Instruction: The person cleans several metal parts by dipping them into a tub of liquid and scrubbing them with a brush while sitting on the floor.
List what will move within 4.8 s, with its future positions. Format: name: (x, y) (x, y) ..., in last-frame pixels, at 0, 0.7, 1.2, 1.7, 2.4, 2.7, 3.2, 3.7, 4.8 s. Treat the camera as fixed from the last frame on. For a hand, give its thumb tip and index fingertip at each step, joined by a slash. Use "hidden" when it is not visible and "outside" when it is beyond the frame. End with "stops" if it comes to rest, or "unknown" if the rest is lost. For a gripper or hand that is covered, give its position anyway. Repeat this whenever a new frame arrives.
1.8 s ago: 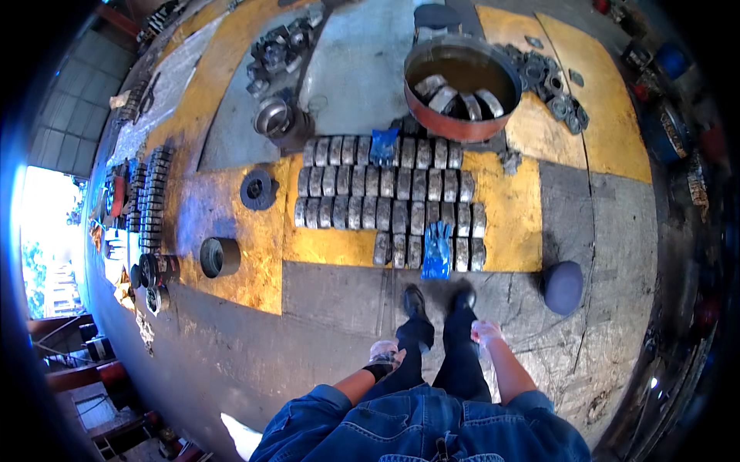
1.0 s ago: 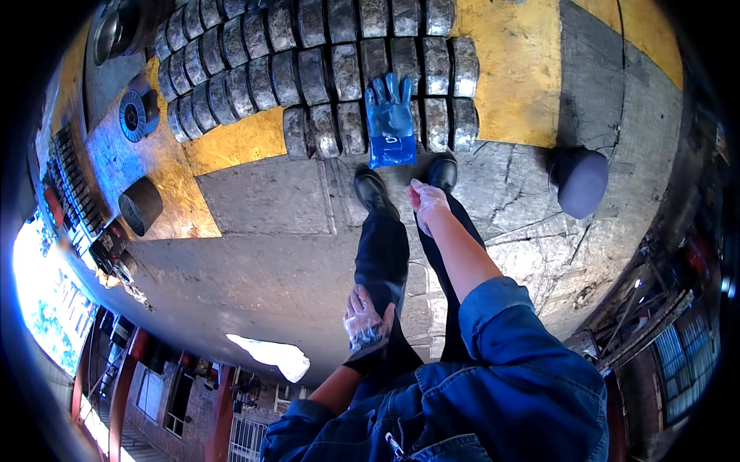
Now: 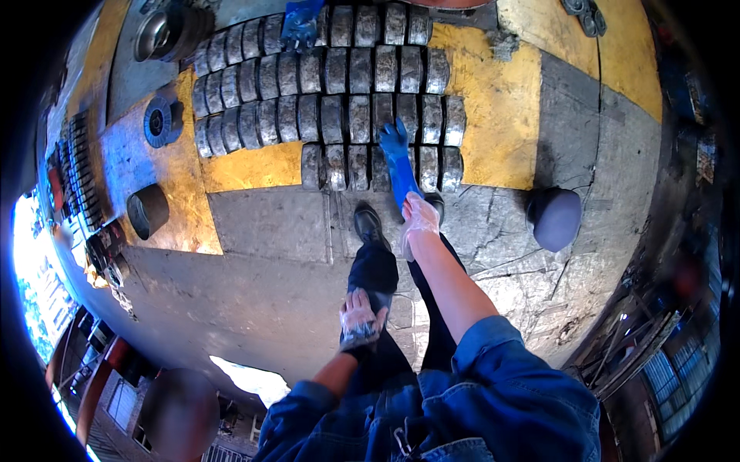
blue rubber glove: (399, 165) (368, 264) (330, 234) (359, 219) (378, 263) (400, 278) (511, 315) hidden hidden
left hand: (385, 310)/(360, 289) (408, 290)/(378, 294) (339, 261)/(326, 268) (329, 247)/(322, 251) (373, 286)/(354, 287) (395, 307)/(376, 302) (492, 348)/(482, 346) (587, 300)/(588, 288) (694, 132)/(693, 126)
right hand: (409, 192)/(408, 195) (391, 238)/(392, 245) (337, 230)/(335, 237) (347, 245)/(341, 223) (362, 268)/(364, 262) (365, 287)/(355, 259) (433, 279)/(425, 259) (566, 190)/(558, 170) (650, 65)/(647, 69)

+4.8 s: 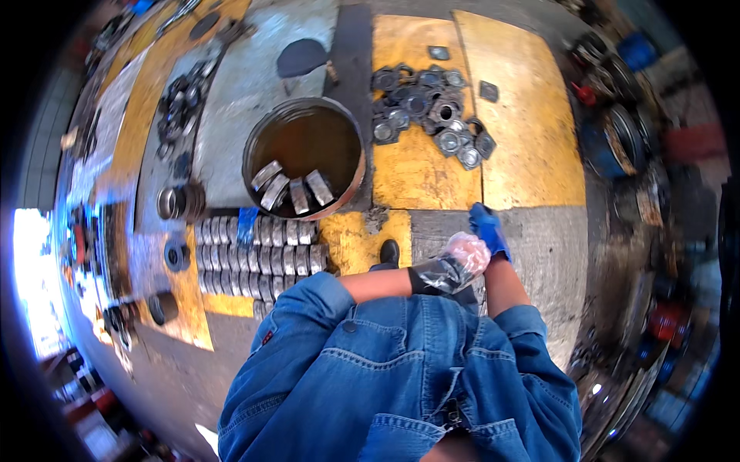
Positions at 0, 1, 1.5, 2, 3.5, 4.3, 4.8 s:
left hand: (474, 270)/(480, 262) (364, 126)/(360, 138) (338, 134)/(340, 148) (313, 90)/(321, 102) (337, 44)/(339, 43) (257, 35)/(256, 49) (252, 30)/(255, 25)
right hand: (473, 204)/(472, 209) (549, 137)/(547, 141) (439, 12)/(436, 20) outside (210, 101)/(217, 101) (228, 88)/(232, 88) (221, 115)/(227, 117)

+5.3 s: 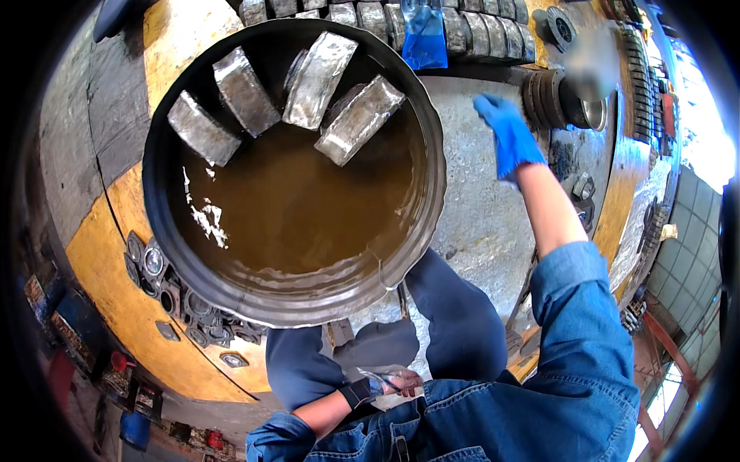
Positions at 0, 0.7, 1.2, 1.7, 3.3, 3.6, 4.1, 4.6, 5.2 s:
blue rubber glove: (423, 35) (434, 38) (540, 116) (465, 367) (394, 403) (380, 408) hidden hidden hidden
left hand: (415, 385)/(421, 387) (396, 346)/(399, 348) (385, 326)/(387, 325) (390, 345)/(377, 302) (325, 370)/(326, 345) (339, 347)/(336, 342) (347, 359)/(348, 340) (382, 405)/(381, 385) (429, 449)/(438, 437)
right hand: (473, 98)/(478, 95) (445, 26)/(442, 24) (582, 85)/(569, 73) (570, 252)/(560, 241) (437, 345)/(425, 334) (417, 388)/(411, 374) (424, 431)/(417, 413) (423, 440)/(414, 426) outside/(405, 445)

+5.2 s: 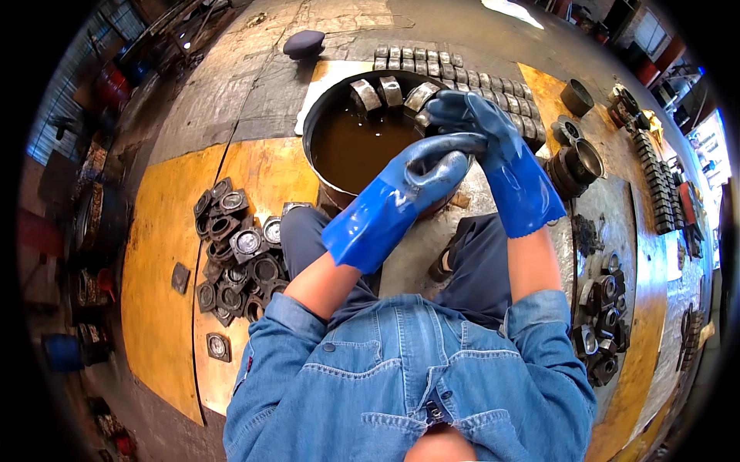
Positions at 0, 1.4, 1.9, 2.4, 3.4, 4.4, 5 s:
curved metal housing: hidden (431, 122) (428, 132) (394, 146) (380, 147) stops
thin metal scraper tool: hidden hidden hidden hidden hidden (390, 158) (406, 156)
left hand: (469, 169)/(471, 129) (325, 131)/(336, 129) (320, 128)/(332, 125) (328, 129)/(339, 126) (389, 172)/(387, 182) (371, 143)/(380, 155) (385, 162)/(364, 145)
right hand: (470, 96)/(443, 93) (426, 113)/(442, 122) (432, 119)/(444, 121) (384, 148)/(405, 141) (436, 195)/(434, 189) (409, 172)/(408, 164) (420, 178)/(419, 173)

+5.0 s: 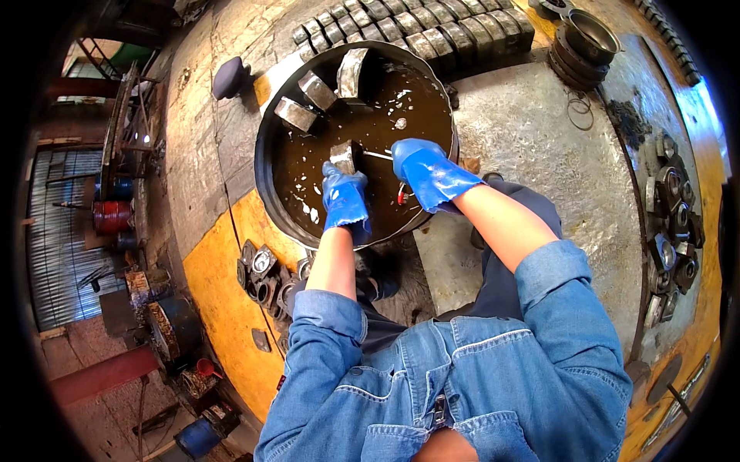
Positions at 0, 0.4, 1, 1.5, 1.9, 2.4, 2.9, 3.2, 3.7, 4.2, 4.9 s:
curved metal housing: (345, 159) (340, 175) (337, 181) (337, 180) (337, 179) (337, 181) (337, 179) (338, 178) (336, 180) (336, 174) (327, 190)
thin metal scraper tool: (379, 156) (375, 168) (377, 179) (374, 178) (377, 179) (370, 182) (385, 197) (387, 195) (381, 192) (417, 221) hidden
red-handled brush: (401, 195) hidden hidden hidden hidden hidden hidden hidden hidden hidden (442, 194)
left hand: (361, 175)/(330, 167) (356, 191)/(329, 186) (345, 199)/(319, 193) (347, 199)/(321, 192) (345, 199)/(318, 192) (344, 200)/(317, 192) (343, 200)/(320, 193) (344, 199)/(319, 191) (344, 200)/(320, 194) (344, 188)/(326, 186) (306, 187)/(323, 188)
right hand: (407, 173)/(405, 164) (402, 187)/(399, 177) (401, 188)/(400, 182) (398, 183)/(401, 177) (400, 184)/(400, 177) (392, 185)/(399, 184) (408, 200)/(410, 196) (409, 200)/(410, 196) (410, 201)/(409, 195) (434, 212)/(432, 204) (442, 169)/(440, 170)

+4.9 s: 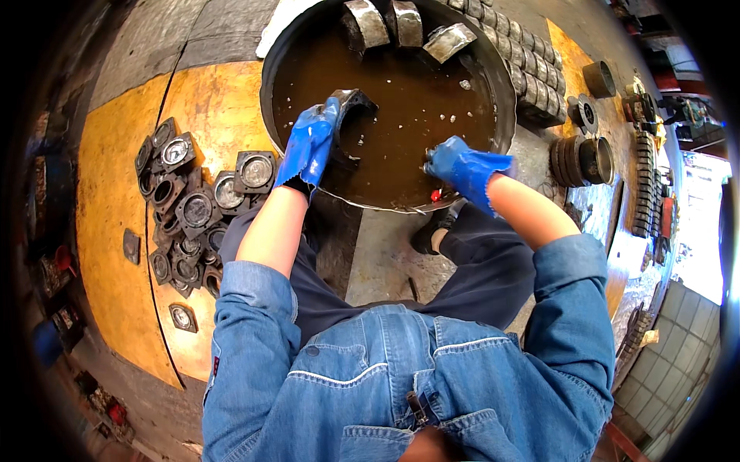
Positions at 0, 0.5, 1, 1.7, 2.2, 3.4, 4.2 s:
curved metal housing: (348, 118) (346, 121) (346, 118) (345, 120) (340, 128) (345, 124) (332, 126)
red-handled brush: (436, 191) (432, 121) (401, 103) (421, 126) (375, 118) (375, 153) (372, 110)
left hand: (336, 99)/(338, 112) (327, 106)/(321, 110) (323, 107)/(312, 116) (324, 103)/(320, 113) (327, 105)/(320, 109) (318, 106)/(326, 108) (294, 130)/(304, 107)
right hand: (444, 169)/(439, 167) (424, 126)/(424, 123) (383, 101)/(384, 98) (430, 113)/(423, 115) (398, 104)/(383, 107) (392, 135)/(378, 140) (361, 111)/(357, 108)

